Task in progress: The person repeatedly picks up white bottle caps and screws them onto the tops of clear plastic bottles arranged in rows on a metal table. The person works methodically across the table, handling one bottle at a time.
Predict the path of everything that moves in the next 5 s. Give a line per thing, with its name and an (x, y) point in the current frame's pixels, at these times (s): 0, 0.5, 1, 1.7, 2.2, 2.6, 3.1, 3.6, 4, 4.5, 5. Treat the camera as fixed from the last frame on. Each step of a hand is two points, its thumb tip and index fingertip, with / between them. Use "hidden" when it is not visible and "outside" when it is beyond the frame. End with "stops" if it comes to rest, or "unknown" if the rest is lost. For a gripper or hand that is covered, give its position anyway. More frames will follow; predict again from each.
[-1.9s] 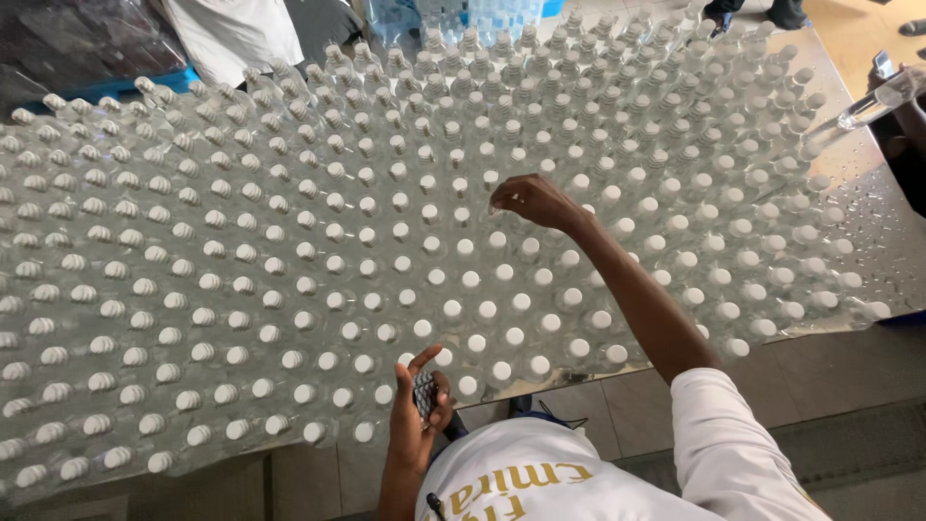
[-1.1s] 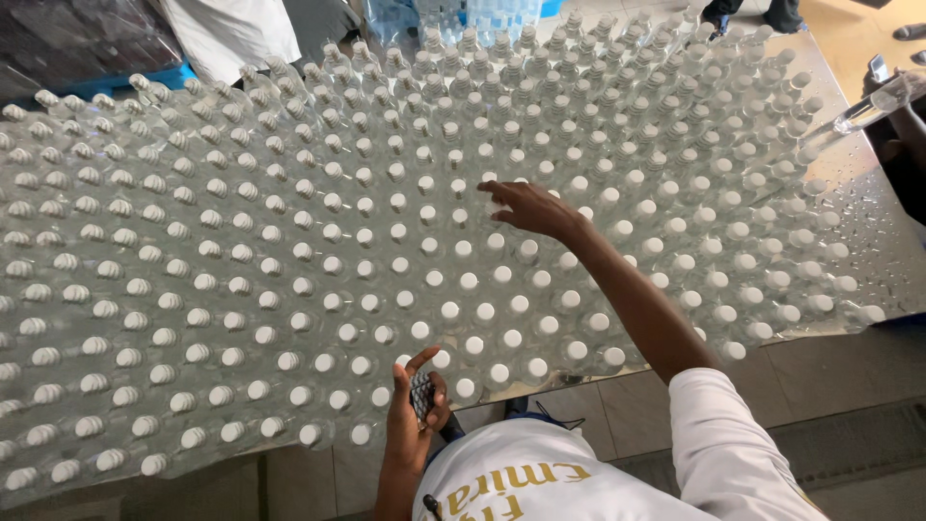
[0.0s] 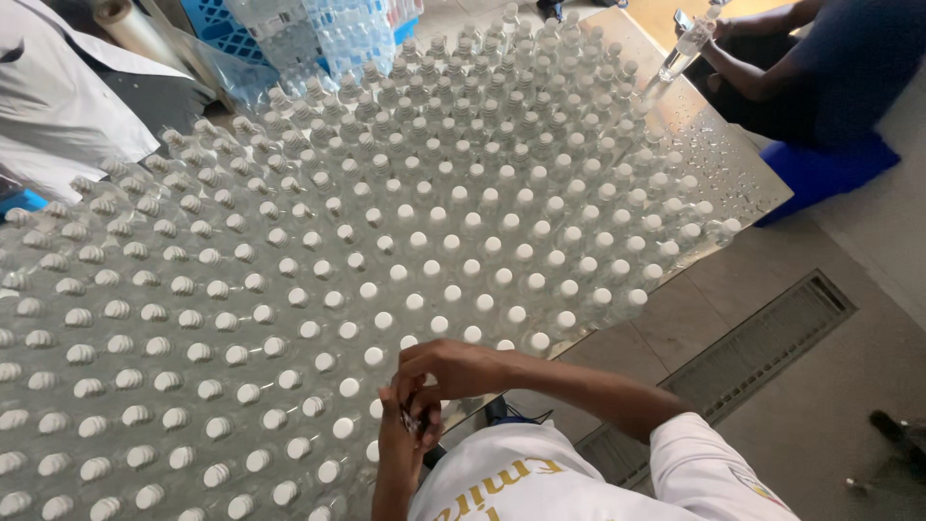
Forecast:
stack of clear plastic cap seals: (412, 420) (410, 419) (386, 437) (372, 377) (393, 382) (384, 392) (375, 427) (374, 417) (368, 417) (378, 403) (382, 403)
clear plastic cap seal: hidden (409, 401) (401, 205) (368, 218) stops
clear plastic cap seal: hidden hidden hidden hidden (389, 382) (402, 305) (394, 209) (396, 211) stops
left hand: (381, 385)/(428, 378) (381, 389)/(430, 386) (354, 420)/(397, 387) (326, 368)/(375, 333) (376, 354)/(399, 337) (364, 364)/(390, 346) (358, 405)/(381, 384) (359, 397)/(382, 377) (346, 400)/(377, 375) (331, 393)/(390, 355) (337, 389)/(394, 352)
right hand: (415, 402)/(404, 402) (409, 396)/(391, 396) (396, 197)/(392, 191) (393, 350)/(381, 353) (397, 399)/(386, 407) (419, 300)/(409, 294) (393, 201)/(388, 199) (399, 207)/(401, 210) (402, 214)/(383, 194) (403, 221)/(396, 207) (405, 230)/(387, 208)

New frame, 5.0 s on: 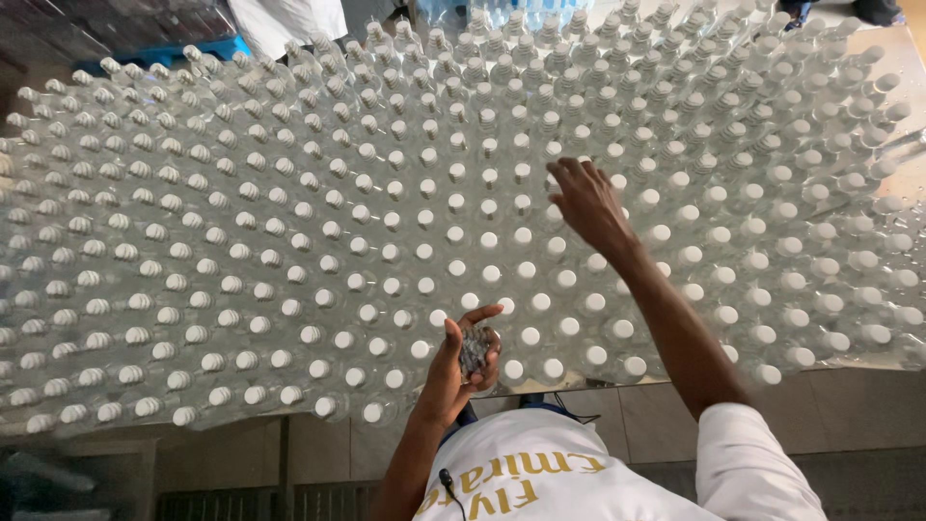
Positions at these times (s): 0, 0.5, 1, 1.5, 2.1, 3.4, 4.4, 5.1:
stack of clear plastic cap seals: (473, 349) (493, 354) (484, 349) (471, 350) (471, 352) (501, 374) (431, 379) (435, 373)
clear plastic cap seal: hidden hidden (559, 218) (580, 187) (584, 191) hidden hidden hidden
clear plastic cap seal: hidden hidden hidden hidden hidden (510, 356) (487, 233) (487, 237)
left hand: (443, 318)/(501, 308) (475, 321)/(516, 308) (467, 323)/(503, 312) (458, 336)/(494, 321) (457, 335)/(495, 323) (495, 342)/(532, 341) (416, 353)/(453, 339) (419, 346)/(458, 335)
right hand: (551, 197)/(545, 168) (498, 355)/(483, 325) (564, 222)/(562, 202) (582, 185)/(575, 174) (595, 201)/(572, 181) (513, 357)/(504, 341) (488, 224)/(482, 220) (490, 250)/(480, 232)

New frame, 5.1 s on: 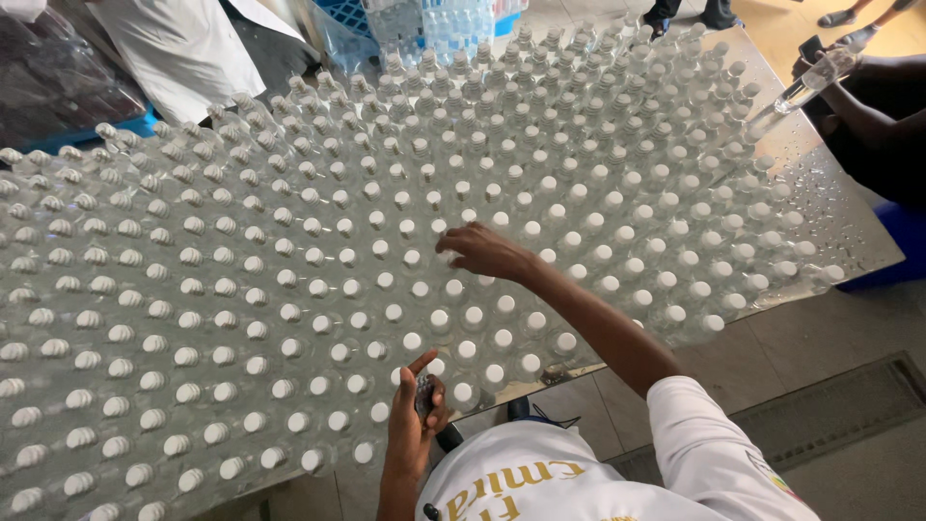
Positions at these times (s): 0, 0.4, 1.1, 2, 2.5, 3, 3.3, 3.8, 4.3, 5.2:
stack of clear plastic cap seals: (424, 394) (425, 393) (462, 386) (469, 376) (434, 399) (422, 410) (437, 398) (451, 394) (450, 391) (395, 462)
clear plastic cap seal: (446, 255) (444, 256) (487, 244) hidden hidden hidden hidden hidden hidden hidden
clear plastic cap seal: hidden hidden hidden (492, 341) (480, 241) (480, 248) (477, 244) (474, 235) hidden hidden
left hand: (403, 369)/(438, 353) (406, 370)/(439, 352) (448, 353)/(475, 369) (455, 348)/(483, 335) (414, 374)/(447, 356) (403, 381)/(437, 365) (421, 369)/(455, 356) (439, 362)/(472, 355) (433, 360)/(464, 347) (379, 430)/(419, 410)
right hand: (450, 268)/(437, 252) (448, 269)/(434, 252) (471, 371)/(455, 362) (499, 332)/(488, 321) (485, 235)/(482, 227) (479, 253)/(473, 241) (480, 249)/(463, 220) (479, 253)/(469, 239) (463, 396)/(449, 389) (420, 366)/(412, 358)

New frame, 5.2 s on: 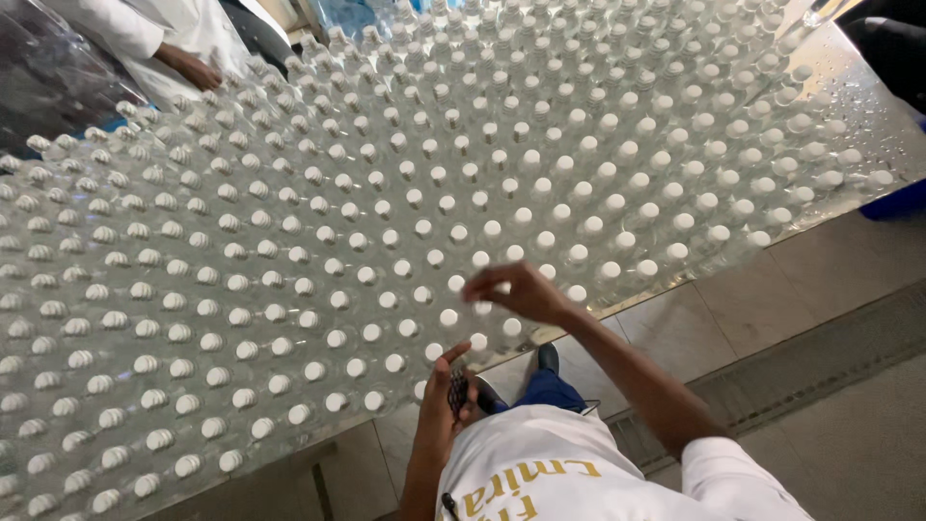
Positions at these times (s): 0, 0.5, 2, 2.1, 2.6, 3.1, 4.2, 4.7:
stack of clear plastic cap seals: (457, 392) (451, 394) (524, 392) (538, 389) (519, 394) (452, 447) (456, 412) (477, 406)
clear plastic cap seal: (472, 301) (483, 258) hidden hidden hidden hidden hidden hidden
clear plastic cap seal: hidden hidden hidden (523, 360) (469, 285) (450, 288) stops
left hand: (440, 362)/(472, 346) (435, 366)/(466, 354) (497, 359)/(527, 341) (512, 355)/(539, 351) (492, 379)/(510, 348) (421, 434)/(443, 399) (428, 395)/(455, 367) (444, 380)/(485, 387)
right hand: (472, 300)/(463, 293) (485, 258)/(479, 256) (521, 378)/(504, 373) (526, 371)/(520, 366) (472, 285)/(461, 278) (456, 294)/(443, 288) (465, 294)/(446, 285) (470, 394)/(447, 386)

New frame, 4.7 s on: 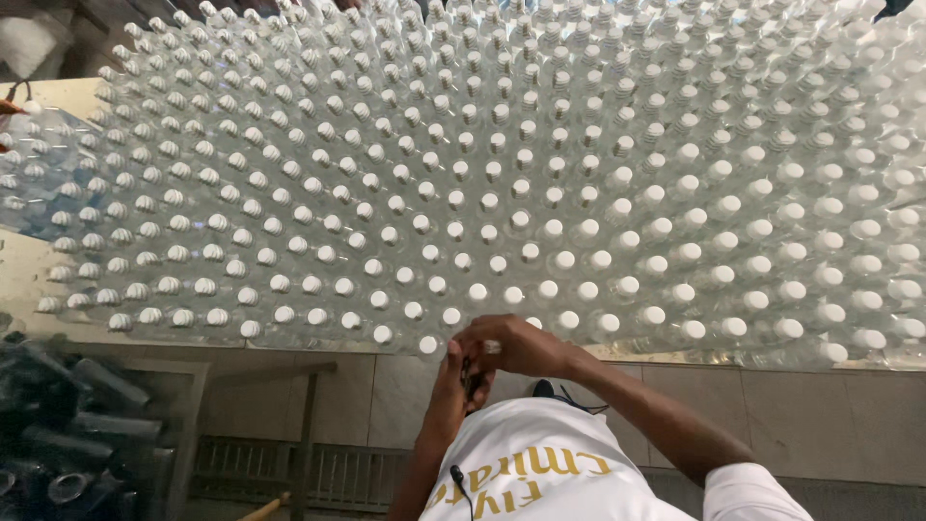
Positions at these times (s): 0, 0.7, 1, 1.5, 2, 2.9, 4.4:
left hand: (451, 342)/(485, 367) (443, 343)/(474, 332) (439, 345)/(470, 336) (449, 340)/(480, 336) (449, 338)/(481, 333) (463, 331)/(491, 348) (449, 354)/(478, 338)
right hand: (468, 366)/(452, 349) (471, 284)/(463, 284) (479, 302)/(478, 293) (480, 293)/(458, 284) (482, 298)/(465, 290) (493, 369)/(474, 350) (495, 333)/(494, 324)

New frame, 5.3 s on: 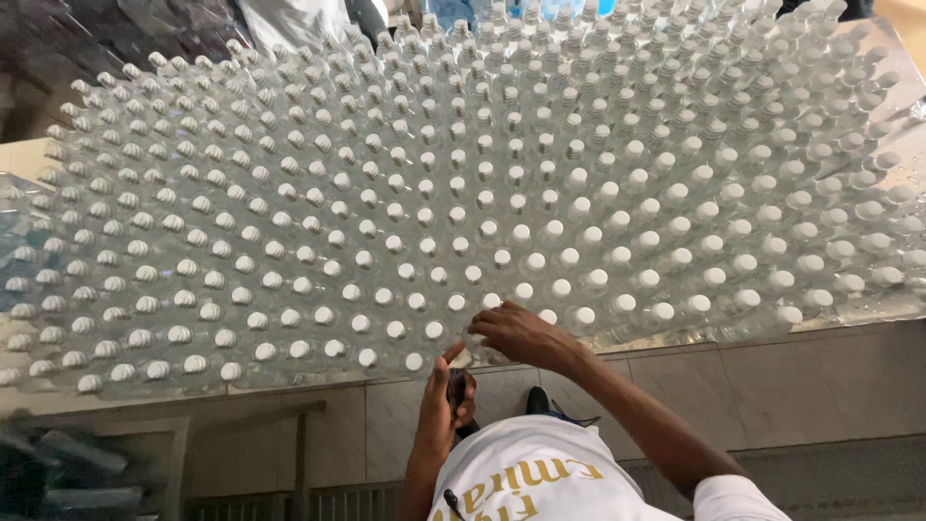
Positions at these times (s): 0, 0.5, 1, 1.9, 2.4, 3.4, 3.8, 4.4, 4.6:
stack of clear plastic cap seals: (456, 391) (457, 387) (479, 395) (463, 384) (457, 386) (470, 379) (491, 386) (471, 381) (471, 379)
clear plastic cap seal: hidden hidden hidden hidden hidden hidden (495, 361) (515, 326) (512, 327)
left hand: (437, 361)/(465, 342) (440, 357)/(467, 340) (465, 361)/(499, 368) (449, 357)/(478, 342) (441, 357)/(473, 344) (452, 355)/(484, 334) (484, 350)/(522, 341) (462, 350)/(490, 343) (462, 349)/(488, 341)
right hand: (483, 345)/(468, 333) (485, 348)/(463, 322) (480, 378)/(465, 369) (509, 289)/(501, 281) (494, 297)/(485, 292) (482, 366)/(467, 345) (501, 372)/(493, 370) (517, 320)/(512, 314) (511, 325)/(507, 318)

